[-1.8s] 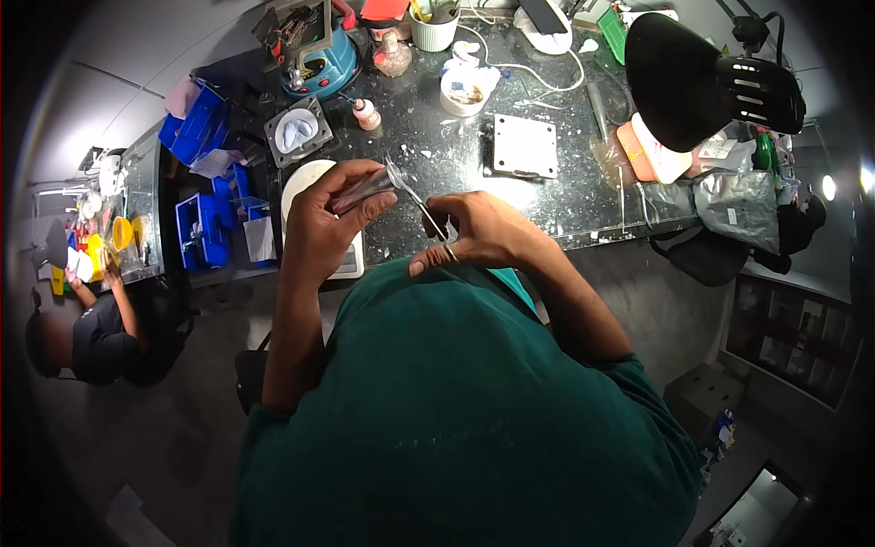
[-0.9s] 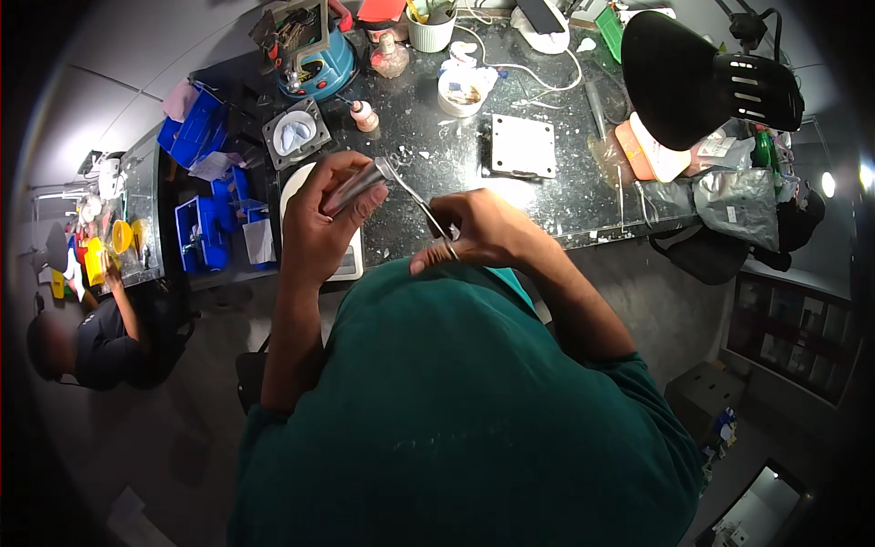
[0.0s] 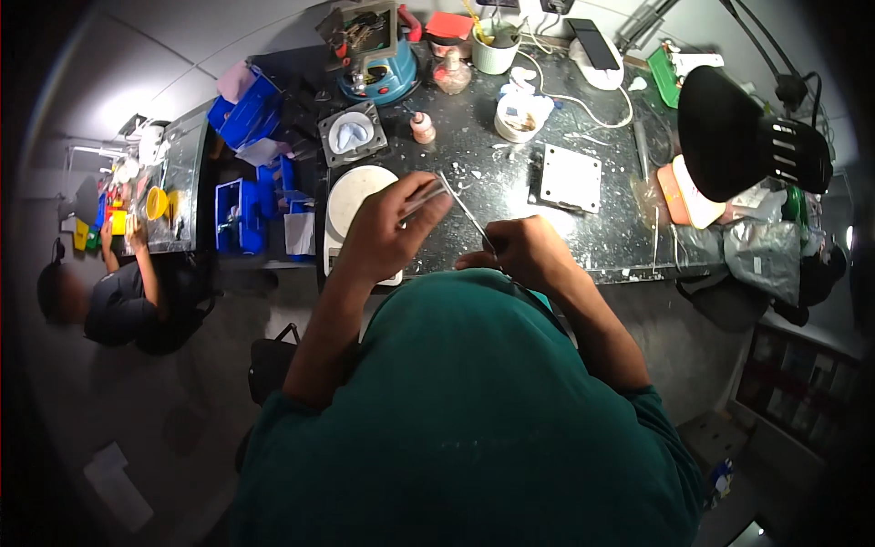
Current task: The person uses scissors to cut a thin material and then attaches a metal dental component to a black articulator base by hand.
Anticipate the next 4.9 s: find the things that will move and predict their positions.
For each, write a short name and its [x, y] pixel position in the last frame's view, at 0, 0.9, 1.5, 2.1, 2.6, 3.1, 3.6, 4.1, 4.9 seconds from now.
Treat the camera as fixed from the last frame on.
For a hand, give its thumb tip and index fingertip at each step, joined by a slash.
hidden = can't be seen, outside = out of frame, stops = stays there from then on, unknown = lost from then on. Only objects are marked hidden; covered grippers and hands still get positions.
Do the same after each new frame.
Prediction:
silver metal tube: [421, 198] [388, 198] [398, 202] [432, 208] [426, 214] [427, 211] [426, 197] [417, 203] [416, 194]
steel scissors: [469, 216] [490, 221] [496, 213] [515, 234] [475, 208] [472, 207] [475, 220] [461, 210] [465, 220]
left hand: [443, 196]/[436, 191] [388, 194]/[399, 207] [400, 199]/[410, 213] [423, 195]/[442, 191] [440, 215]/[437, 190] [418, 186]/[435, 193] [451, 207]/[440, 174] [443, 208]/[434, 179] [440, 203]/[430, 170]
right hand: [463, 267]/[504, 257] [482, 250]/[485, 262] [484, 268]/[489, 255] [501, 300]/[505, 244] [487, 304]/[497, 223] [483, 274]/[519, 239] [464, 297]/[474, 253] [448, 283]/[482, 246] [448, 295]/[462, 254]

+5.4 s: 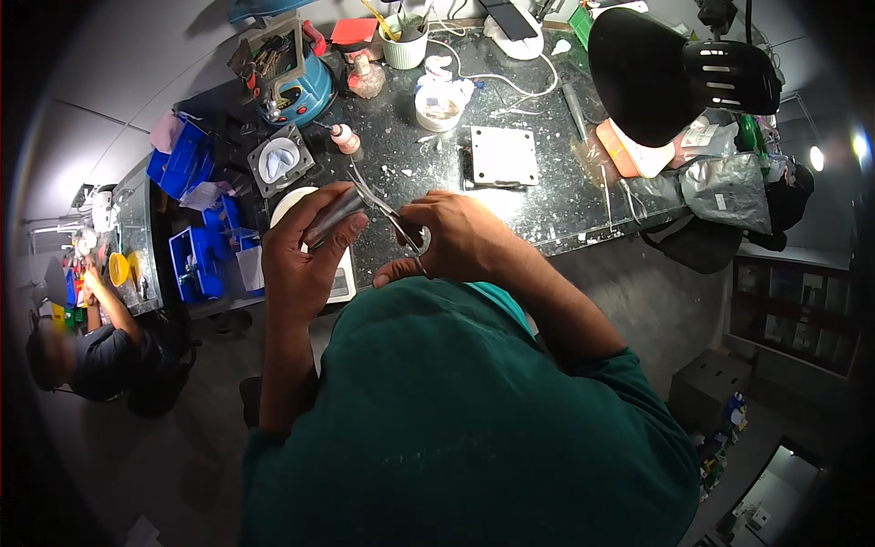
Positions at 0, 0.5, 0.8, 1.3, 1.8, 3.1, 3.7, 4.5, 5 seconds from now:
silver metal tube: [334, 216] [328, 207] [331, 206] [327, 212] [328, 208] [318, 207] [288, 218] [303, 206] [305, 214]
steel scissors: [387, 213] [390, 217] [393, 220] [385, 215] [392, 222] [425, 227] [417, 228] [418, 227] [443, 204]
left hand: [362, 218]/[348, 191] [357, 211]/[341, 182] [358, 209]/[340, 177] [355, 214]/[341, 186] [357, 209]/[341, 178] [291, 196]/[318, 174] [280, 223]/[299, 211] [280, 185]/[305, 196] [264, 196]/[306, 174]
right hand: [386, 290]/[418, 240] [395, 280]/[432, 257] [385, 294]/[410, 256] [383, 284]/[422, 250] [389, 284]/[420, 259] [399, 265]/[424, 244] [403, 280]/[422, 260] [401, 276]/[422, 260] [422, 262]/[442, 238]

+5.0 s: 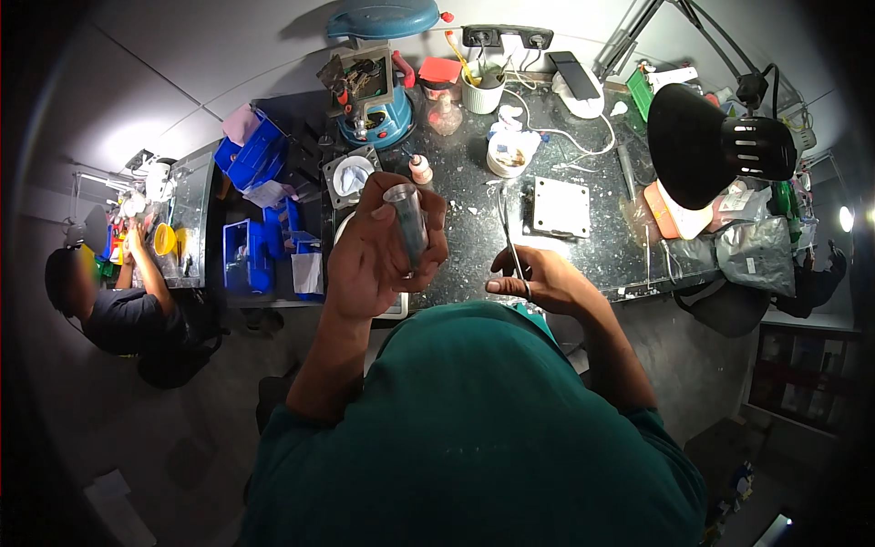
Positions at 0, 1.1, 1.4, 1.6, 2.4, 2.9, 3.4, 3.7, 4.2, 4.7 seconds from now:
steel scissors: [510, 242] [458, 202] [452, 204] [445, 198] [459, 206] [449, 204] [469, 209] [457, 203] stops
left hand: [375, 202]/[415, 191] [418, 220]/[408, 185] [424, 227]/[408, 191] [422, 218]/[408, 194] [408, 208]/[421, 190] [390, 203]/[426, 205] [426, 218]/[411, 186] [427, 225]/[414, 193] [420, 205]/[408, 178] [427, 219]/[408, 185]
right hand: [486, 290]/[502, 273] [483, 300]/[491, 208] [483, 296]/[496, 204] [479, 288]/[503, 209] [496, 300]/[509, 221] [498, 256]/[526, 225] [485, 297]/[494, 233] [476, 283]/[497, 226] [476, 273]/[519, 240] [462, 292]/[496, 239]

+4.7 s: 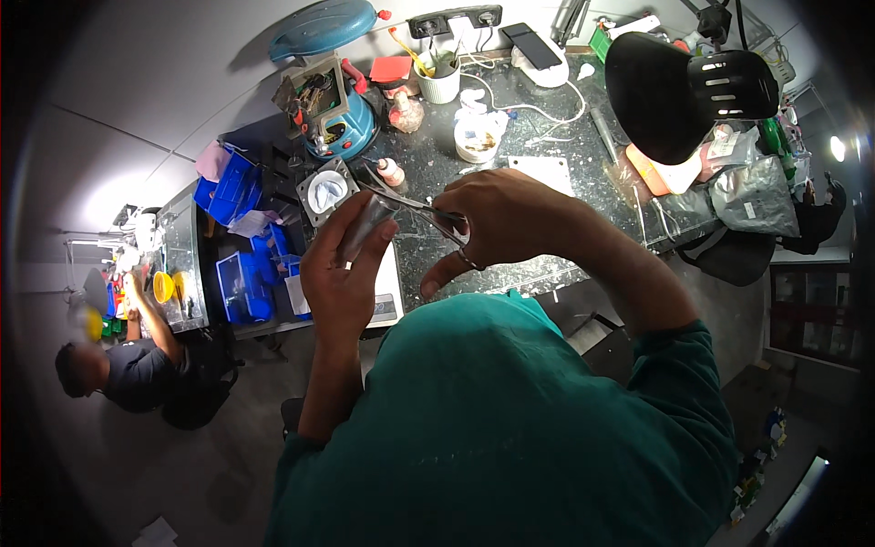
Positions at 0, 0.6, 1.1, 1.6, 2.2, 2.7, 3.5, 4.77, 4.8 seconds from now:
right hand: [436, 295]/[467, 232] [435, 286]/[475, 243] [428, 293]/[468, 238] [434, 282]/[474, 245] [428, 292]/[467, 240] [430, 287]/[471, 249] [424, 306]/[455, 243] stops

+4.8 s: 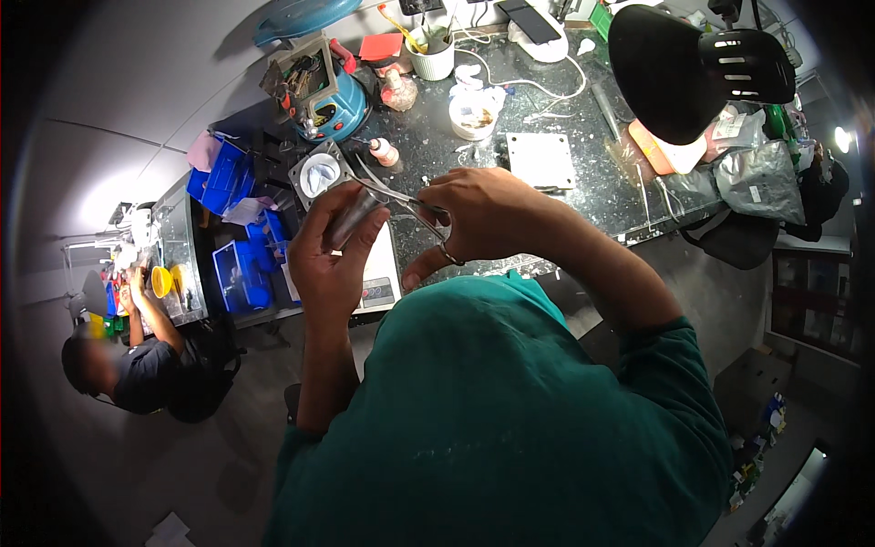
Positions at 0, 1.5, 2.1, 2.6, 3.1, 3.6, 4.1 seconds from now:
silver metal tube: [353, 220] [333, 222] [358, 213] [340, 227] [339, 229] [322, 231] [321, 218]
steel scissors: [401, 200] [452, 228] [471, 209] [468, 210] [390, 176] [372, 169] [372, 154]
left hand: [379, 213]/[355, 186] [329, 223]/[346, 227] [337, 197]/[357, 196] [319, 224]/[340, 181] [346, 248]/[320, 185] [329, 247]/[304, 188] [327, 218]/[314, 170]
right hand: [417, 281]/[452, 225] [447, 295]/[462, 270] [461, 273]/[479, 252] [486, 324]/[446, 221] [480, 303]/[438, 141] [465, 262]/[466, 144] [476, 217]/[492, 134]

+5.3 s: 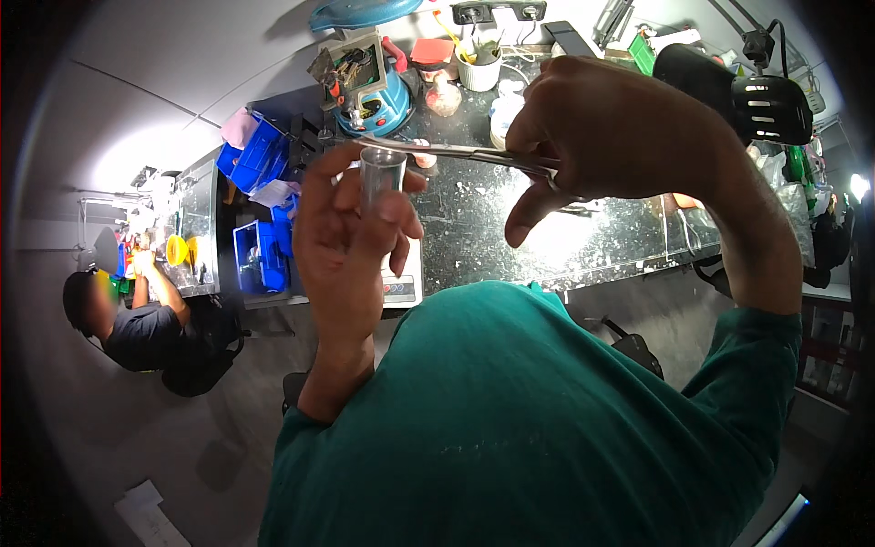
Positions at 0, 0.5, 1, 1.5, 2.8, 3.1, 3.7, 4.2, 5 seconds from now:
silver metal tube: [381, 189] [402, 193] [385, 192] [380, 184] [398, 188] [390, 188] [382, 187] [396, 191] [395, 198]
steel scissors: [451, 152] [452, 155] [453, 154] [451, 158] [444, 164] [434, 158] [448, 160] [444, 163] [468, 173]
left hand: [382, 187]/[396, 148] [415, 191]/[384, 149] [351, 174]/[392, 158] [404, 176]/[368, 143] [382, 183]/[398, 160] [376, 183]/[389, 153] [384, 175]/[390, 149] [420, 189]/[395, 155] [374, 175]/[408, 159]
right hand: [527, 243]/[563, 170] [508, 280]/[537, 176] [510, 241]/[541, 173] [487, 281]/[533, 192] [496, 297]/[514, 182] [492, 261]/[529, 184] [497, 223]/[540, 186] [486, 285]/[525, 193] [505, 263]/[551, 209]

